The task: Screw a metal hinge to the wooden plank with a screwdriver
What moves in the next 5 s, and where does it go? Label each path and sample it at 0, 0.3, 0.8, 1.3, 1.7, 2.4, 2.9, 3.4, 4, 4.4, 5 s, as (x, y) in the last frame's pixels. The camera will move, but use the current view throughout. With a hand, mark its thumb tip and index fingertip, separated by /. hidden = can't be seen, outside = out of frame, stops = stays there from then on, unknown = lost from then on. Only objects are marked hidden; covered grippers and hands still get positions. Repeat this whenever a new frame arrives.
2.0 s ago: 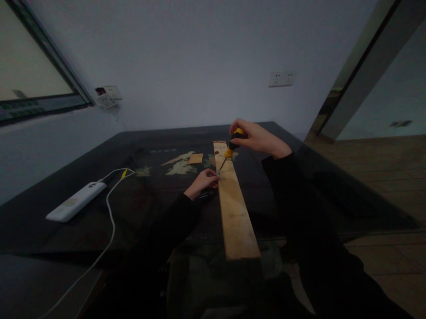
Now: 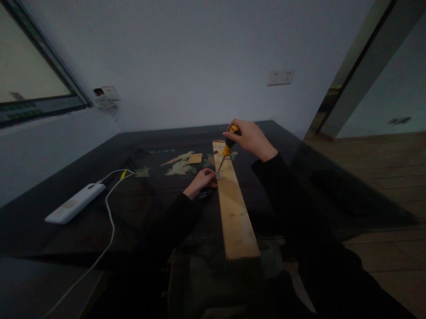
yellow and black screwdriver: (226, 150) (227, 150) (227, 150) (226, 150) (226, 150) (231, 140) (253, 150) (254, 161) (252, 166) stops
right hand: (224, 134)/(228, 134) (225, 135)/(226, 129) (222, 134)/(230, 132) (222, 135)/(229, 135) (224, 140)/(223, 131) (232, 126)/(236, 120) (266, 153)/(270, 153) (255, 171)/(252, 163) (255, 176)/(251, 168) (255, 177)/(250, 168) (218, 175)/(218, 166)

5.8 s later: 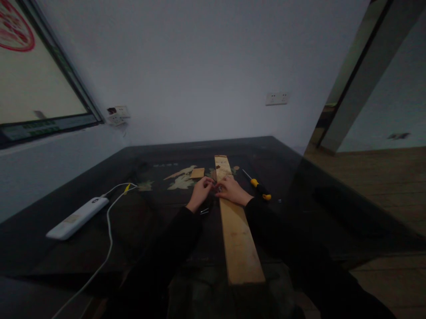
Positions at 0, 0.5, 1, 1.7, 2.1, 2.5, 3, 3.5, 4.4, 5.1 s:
small square wooden block: (198, 173) (198, 173) (202, 176) (204, 186) (208, 193) (210, 195) stops
small silver screw: (203, 210) (203, 210) (203, 210) (203, 210) (203, 210) (203, 210) (203, 210) (202, 211) (202, 210) (214, 187)
left hand: (211, 184)/(213, 183) (197, 174)/(193, 171) (203, 181)/(202, 171) (205, 193)/(200, 184) (209, 200)/(208, 187) (211, 202)/(212, 189) (211, 202)/(212, 188) (207, 203)/(213, 189) (209, 205)/(215, 190) (211, 202)/(216, 189)
right hand: (216, 195)/(216, 188) (216, 196)/(216, 189) (216, 196)/(216, 189) (216, 196)/(216, 190) (216, 195)/(216, 188) (216, 195)/(216, 188) (217, 194)/(216, 186) (204, 214)/(202, 212) (204, 216)/(202, 215) (214, 185)/(214, 184)

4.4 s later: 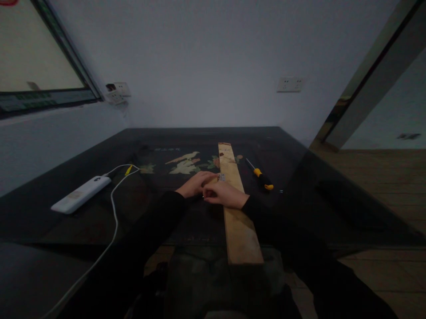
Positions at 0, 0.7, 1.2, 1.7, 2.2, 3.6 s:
yellow and black screwdriver: (258, 173) (258, 173) (258, 173) (258, 173) (257, 172) (222, 143)
small silver screw: (204, 195) (218, 174) stops
right hand: (206, 201)/(205, 199) (217, 172)/(217, 171) (217, 173)/(216, 172) (217, 172)/(217, 173) (256, 177)/(259, 167) (221, 130)/(226, 125)

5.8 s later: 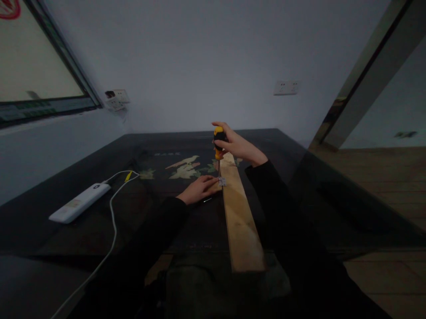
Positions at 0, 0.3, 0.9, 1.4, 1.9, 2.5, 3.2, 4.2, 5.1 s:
yellow and black screwdriver: (219, 152) (218, 152) (217, 153) (216, 154) (216, 155) (215, 155) (215, 157) (212, 160) (212, 156)
right hand: (216, 143)/(210, 125) (209, 141)/(209, 131) (209, 140)/(206, 130) (207, 142)/(204, 132) (207, 142)/(202, 131) (209, 144)/(201, 132) (205, 146)/(200, 136) (199, 151)/(194, 141) (201, 147)/(197, 136)

